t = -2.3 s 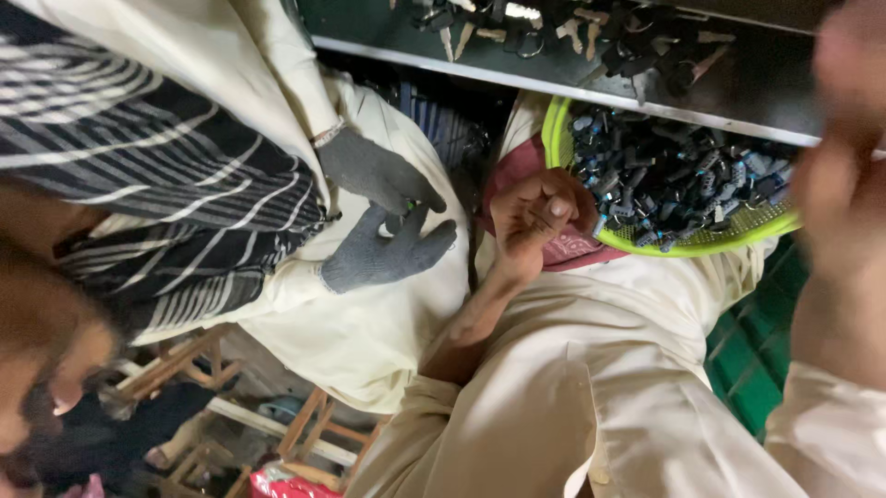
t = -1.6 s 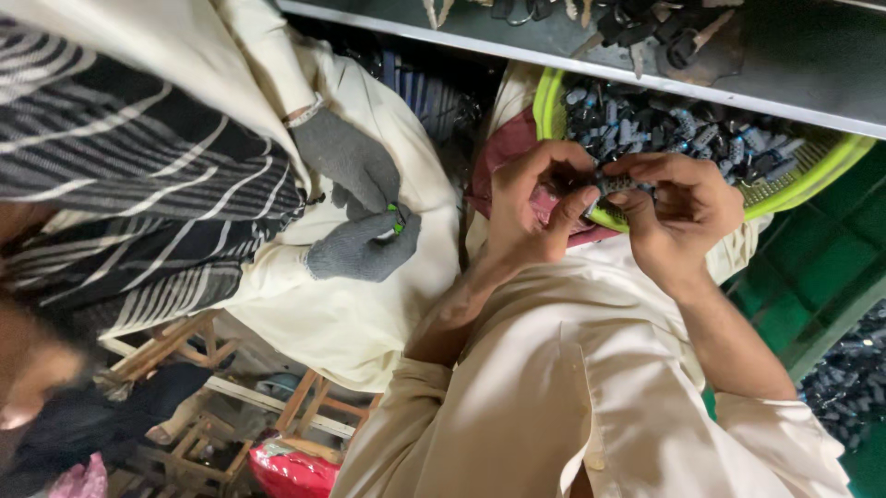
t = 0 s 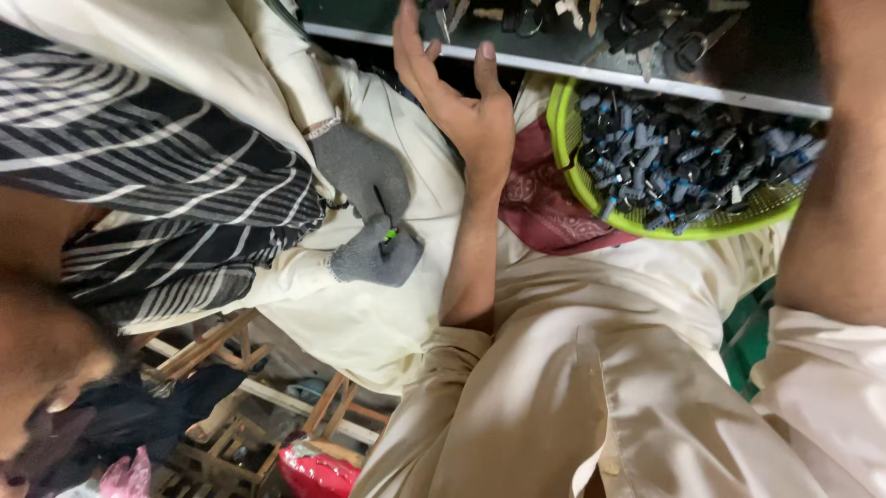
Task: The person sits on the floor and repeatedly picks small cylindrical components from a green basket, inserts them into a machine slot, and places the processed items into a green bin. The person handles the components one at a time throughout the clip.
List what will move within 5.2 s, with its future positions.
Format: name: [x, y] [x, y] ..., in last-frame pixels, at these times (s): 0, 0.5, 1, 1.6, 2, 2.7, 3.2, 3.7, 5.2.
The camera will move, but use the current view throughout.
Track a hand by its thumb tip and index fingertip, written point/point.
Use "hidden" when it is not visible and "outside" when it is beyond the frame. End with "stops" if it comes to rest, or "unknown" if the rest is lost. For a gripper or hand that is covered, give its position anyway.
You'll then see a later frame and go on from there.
grey lock cylinder with blue end: hidden hidden hidden [608, 209] [613, 204] [562, 146] [602, 169] [637, 174] hidden
black-headed keys on a ring: hidden hidden hidden [611, 191] [603, 224] [542, 173] [555, 180] [590, 178] hidden
left hand: [487, 48]/[411, 13] [484, 92]/[457, 73] [518, 126]/[511, 120] [612, 191]/[610, 178] [604, 247]/[607, 226] [514, 183]/[540, 186] [571, 190]/[568, 180] [609, 181]/[608, 169] [546, 109]/[542, 105]

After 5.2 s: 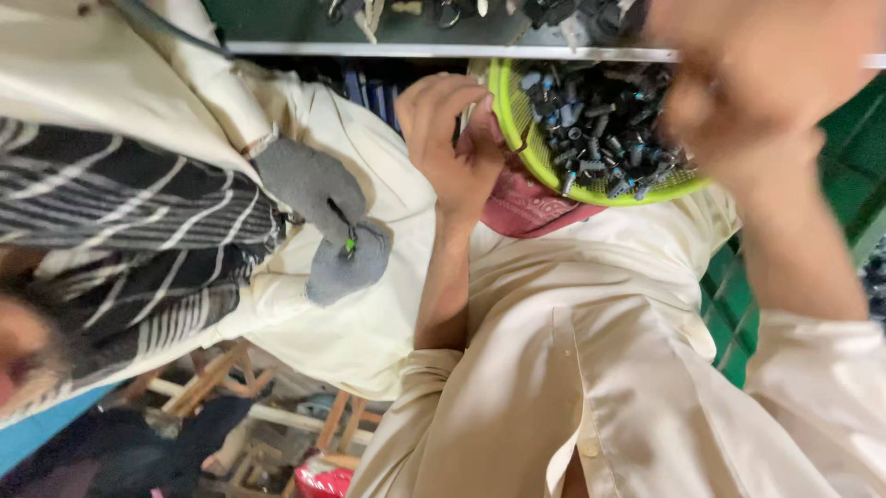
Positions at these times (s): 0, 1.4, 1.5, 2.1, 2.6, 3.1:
grey lock cylinder with blue end: hidden [637, 143] [628, 145] [703, 49] hidden hidden
black-headed keys on a ring: hidden [593, 149] [580, 151] [509, 134] hidden hidden
left hand: [485, 94]/[478, 90] [612, 152]/[607, 139] [606, 149]/[599, 144] [515, 133]/[514, 122] [512, 139]/[515, 138] [530, 151]/[519, 138]
right hand: [649, 74]/[643, 81] [643, 144]/[658, 130] [634, 144]/[662, 132] [684, 44]/[742, 23] outside [558, 168]/[554, 160]

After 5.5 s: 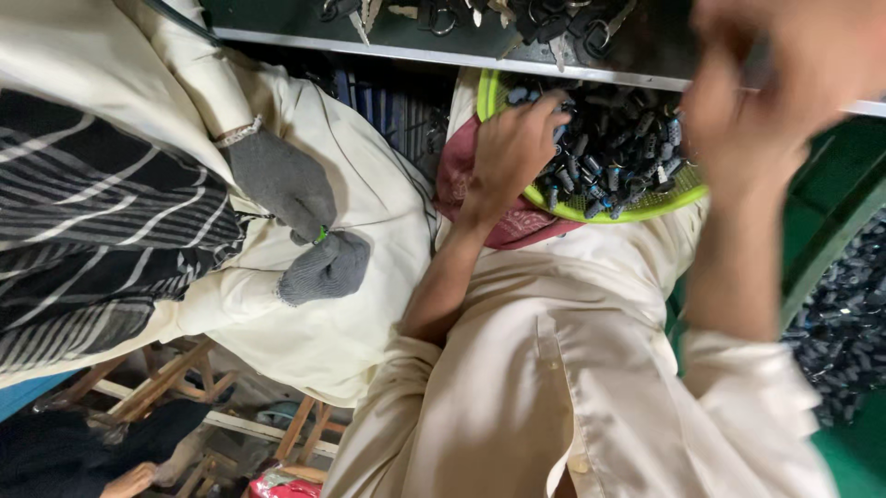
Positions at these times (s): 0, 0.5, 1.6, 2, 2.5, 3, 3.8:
grey lock cylinder with blue end: hidden hidden [591, 156] [662, 80] hidden hidden hidden
grey lock cylinder with blue end: hidden hidden [548, 198] [524, 136] [513, 140] [535, 146] [595, 147]
left hand: [566, 107]/[564, 95] [536, 147]/[554, 117] [538, 221]/[545, 203] [505, 156]/[508, 136] [481, 158]/[501, 174] [507, 166]/[520, 177] [563, 169]/[571, 153]
right hand: [710, 65]/[706, 62] [634, 139]/[627, 134] [592, 159]/[614, 140] [657, 74]/[698, 61] unknown

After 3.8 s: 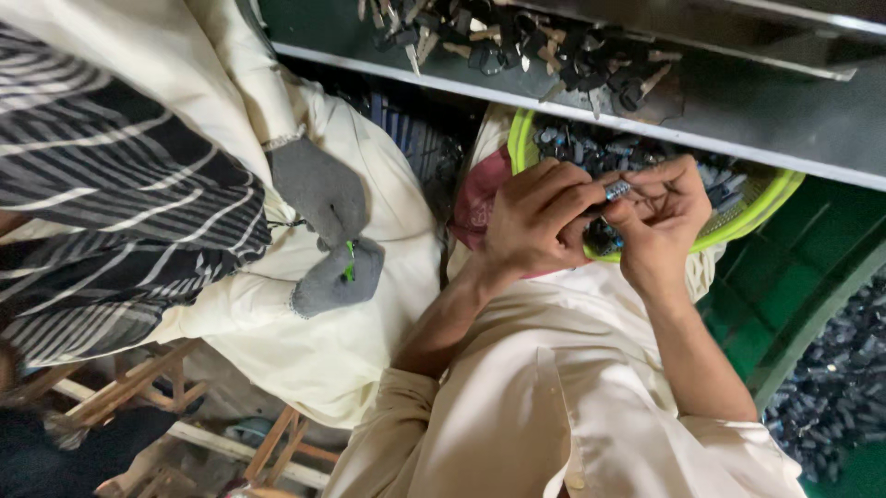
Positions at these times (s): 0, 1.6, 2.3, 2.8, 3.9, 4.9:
grey lock cylinder with blue end: hidden hidden hidden [608, 204] outside hidden
left hand: [586, 207]/[598, 193] [469, 111]/[426, 80] [506, 189]/[506, 183] [590, 214]/[577, 201] [541, 174]/[551, 167] [557, 188]/[546, 173]
right hand: [614, 198]/[642, 183] [704, 121]/[694, 104] [611, 180]/[613, 170] [606, 208]/[636, 191] outside [583, 183]/[579, 170]

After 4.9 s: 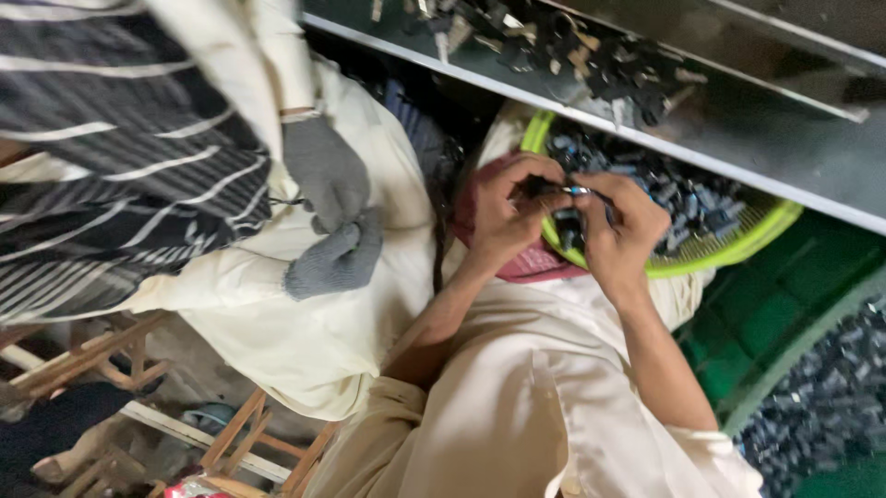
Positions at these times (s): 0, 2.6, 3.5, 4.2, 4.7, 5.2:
grey lock cylinder with blue end: hidden hidden [687, 217] [638, 234] [704, 215] hidden
black-headed keys on a ring: hidden hidden [567, 227] [607, 227] [567, 237] hidden
left hand: [564, 196]/[555, 180] [560, 211]/[573, 202] [573, 201]/[579, 198] [609, 207]/[605, 201] [568, 223]/[573, 219] [585, 217]/[592, 210]
right hand: [589, 194]/[587, 181] outside [692, 227]/[698, 217] [621, 235]/[642, 217] [722, 230]/[744, 229] [781, 247]/[834, 225]

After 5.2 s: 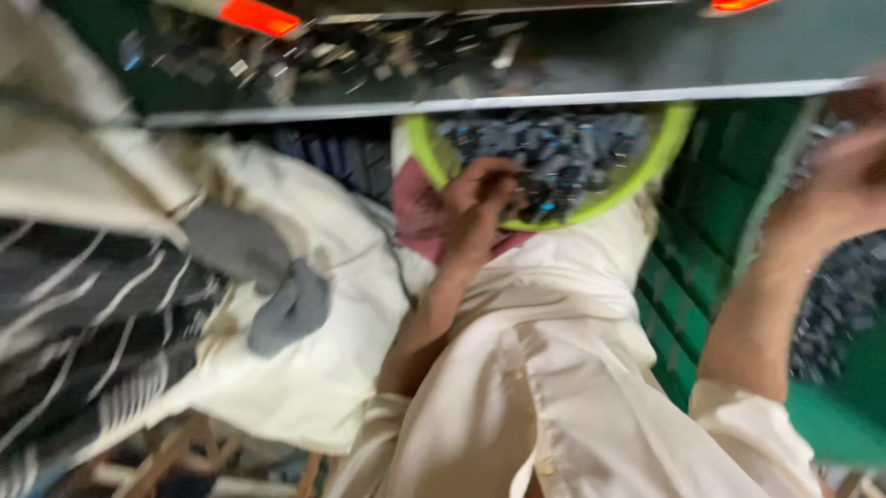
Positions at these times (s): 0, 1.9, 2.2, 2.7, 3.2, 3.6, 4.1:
grey lock cylinder with blue end: hidden hidden hidden hidden [514, 173] [528, 178] [539, 173]
black-headed keys on a ring: hidden hidden hidden [474, 176] [499, 188] [509, 196] [469, 242]
left hand: [512, 182]/[517, 173] [331, 144]/[294, 136] [423, 176]/[411, 165] [464, 189]/[450, 170] [488, 190]/[481, 184] [493, 199]/[491, 186] [484, 235]/[457, 223]

